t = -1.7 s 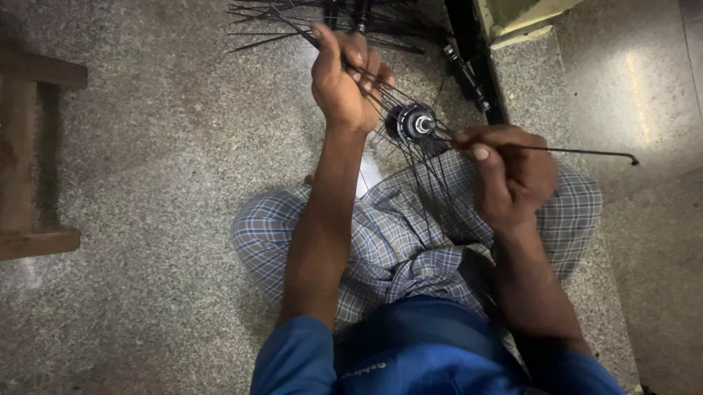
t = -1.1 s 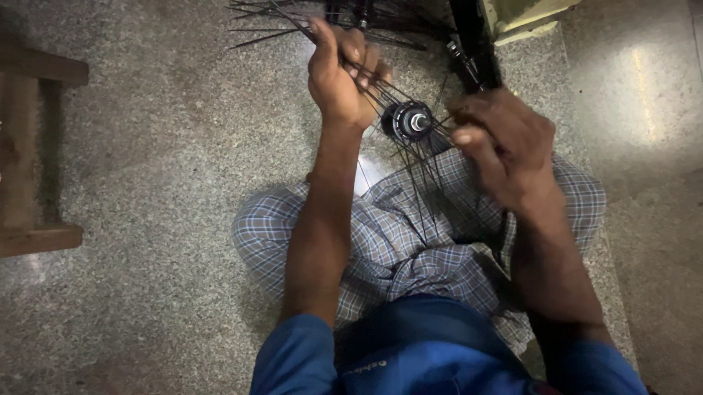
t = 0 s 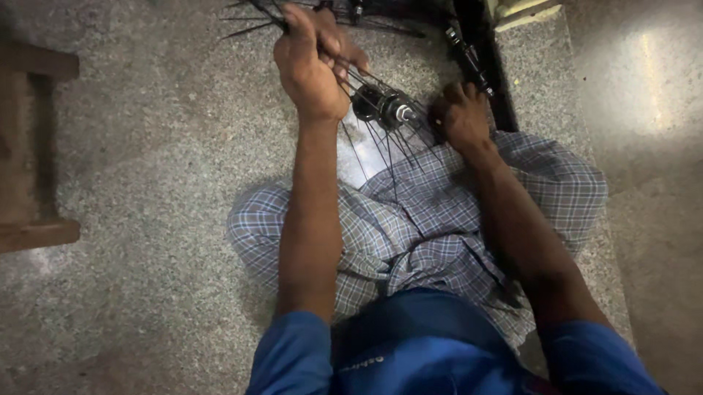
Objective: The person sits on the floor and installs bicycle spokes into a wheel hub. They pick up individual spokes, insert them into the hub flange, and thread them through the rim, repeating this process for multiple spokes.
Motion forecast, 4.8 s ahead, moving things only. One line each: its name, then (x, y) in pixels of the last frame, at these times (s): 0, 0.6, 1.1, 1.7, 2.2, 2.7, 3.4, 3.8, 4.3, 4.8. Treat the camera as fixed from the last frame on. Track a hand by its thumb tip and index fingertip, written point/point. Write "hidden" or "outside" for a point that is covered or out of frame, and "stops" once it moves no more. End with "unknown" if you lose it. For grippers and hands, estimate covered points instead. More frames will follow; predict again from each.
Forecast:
black wheel hub with spokes: (383, 108) (380, 121) (384, 118) (366, 125) (380, 128) (383, 124) (388, 127) (387, 122) (386, 128) (389, 131)
small bunch of black spokes: hidden hidden (463, 141) (511, 156) (557, 181) (557, 178) (524, 182) (525, 174) (512, 185) (453, 158)
left hand: (282, 16)/(326, 50) (272, 21)/(319, 56) (283, 12)/(323, 46) (264, 11)/(309, 50) (283, 11)/(325, 54) (286, 13)/(327, 48) (283, 17)/(329, 55) (275, 19)/(325, 54) (284, 21)/(332, 57) (293, 22)/(335, 62)
right hand: (434, 116)/(435, 109) (423, 126)/(424, 119) (490, 85)/(485, 78) (509, 138)/(517, 146) (558, 187)/(554, 171) (558, 178)/(548, 155) (542, 193)/(525, 168) (547, 183)/(529, 162) (521, 189)/(502, 179) (433, 161)/(433, 144)

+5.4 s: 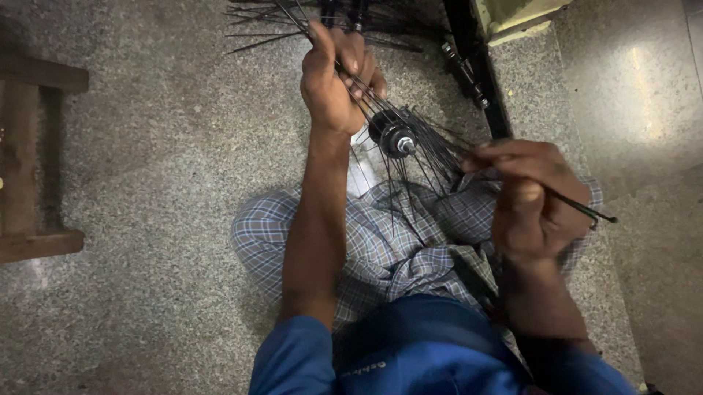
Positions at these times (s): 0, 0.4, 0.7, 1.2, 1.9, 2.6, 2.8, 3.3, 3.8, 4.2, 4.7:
black wheel hub with spokes: (393, 134) (393, 134) (393, 133) (397, 131) (399, 129) (400, 124) (399, 122) (400, 120) (406, 119) (401, 120) (395, 123)
small bunch of black spokes: (522, 176) (494, 164) (451, 158) (552, 203) (478, 196) (468, 213) (477, 186) (447, 136) hidden hidden hidden
left hand: (306, 31)/(346, 71) (308, 33)/(349, 71) (306, 33)/(348, 68) (308, 29)/(347, 66) (305, 32)/(347, 66) (295, 39)/(341, 69) (287, 47)/(336, 72) (297, 41)/(342, 66) (298, 36)/(341, 64) (293, 35)/(336, 65) (304, 33)/(344, 66)
right hand: (531, 185)/(498, 163) (502, 169)/(476, 153) (447, 156)/(437, 145) (538, 201)/(527, 179) (469, 181)/(458, 173) (455, 193)/(444, 191) (476, 183)/(461, 174) (469, 129)/(485, 109) (552, 94)/(548, 79) (426, 139)/(428, 125) (436, 135)/(434, 132)

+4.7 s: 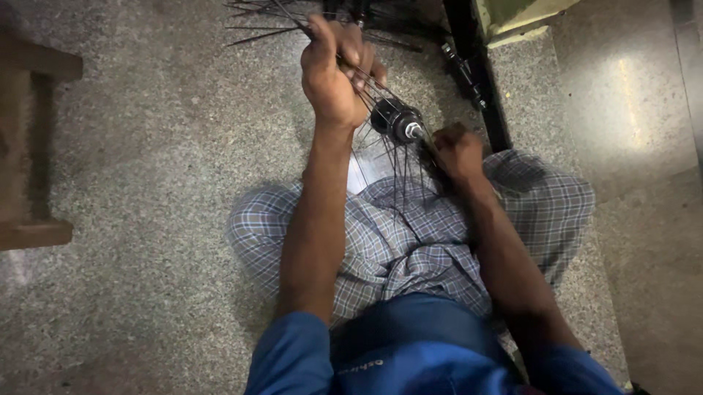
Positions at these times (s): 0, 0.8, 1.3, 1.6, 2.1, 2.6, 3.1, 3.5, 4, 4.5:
black wheel hub with spokes: (397, 121) (400, 126) (399, 128) (400, 129) (400, 130) (423, 148) (436, 92) (427, 92) (414, 90) (506, 71)
single black spoke: (442, 156) (504, 155) (508, 154) (462, 156) hidden hidden hidden hidden hidden hidden
left hand: (307, 27)/(346, 61) (333, 30)/(364, 64) (333, 32)/(362, 75) (333, 29)/(363, 67) (328, 33)/(361, 67) (446, 39)/(447, 85) (414, 19)/(420, 64) (451, 16)/outside (478, 62)/outside (467, 37)/(494, 6)
right hand: (435, 135)/(433, 131) (500, 154)/(508, 142) (511, 151)/(516, 144) (442, 155)/(447, 140) (440, 138)/(437, 118) (430, 92)/(417, 88) (448, 51)/outside (427, 80)/(442, 19) (411, 89)/(405, 67) (550, 34)/(529, 40)

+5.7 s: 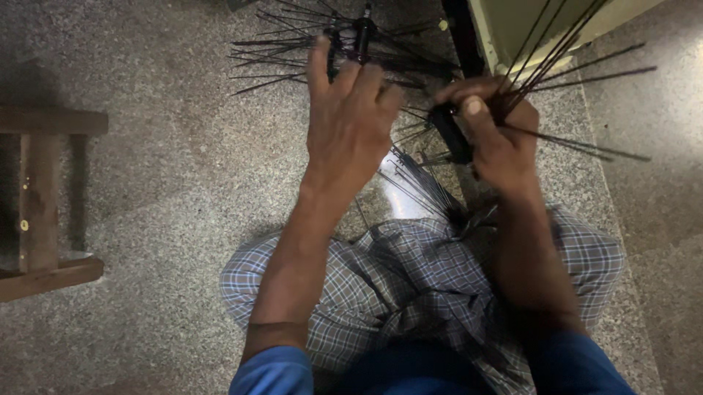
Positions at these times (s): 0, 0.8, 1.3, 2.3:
black wheel hub with spokes: (454, 134) (447, 155) (410, 163) (305, 118)
left hand: (382, 96)/(388, 103) (454, 173)/(462, 77) (425, 126)/(422, 112) (241, 93)/(241, 91)
right hand: (472, 101)/(456, 101) (483, 114)/(467, 113) (461, 109)/(434, 52) (357, 156)/(348, 119)

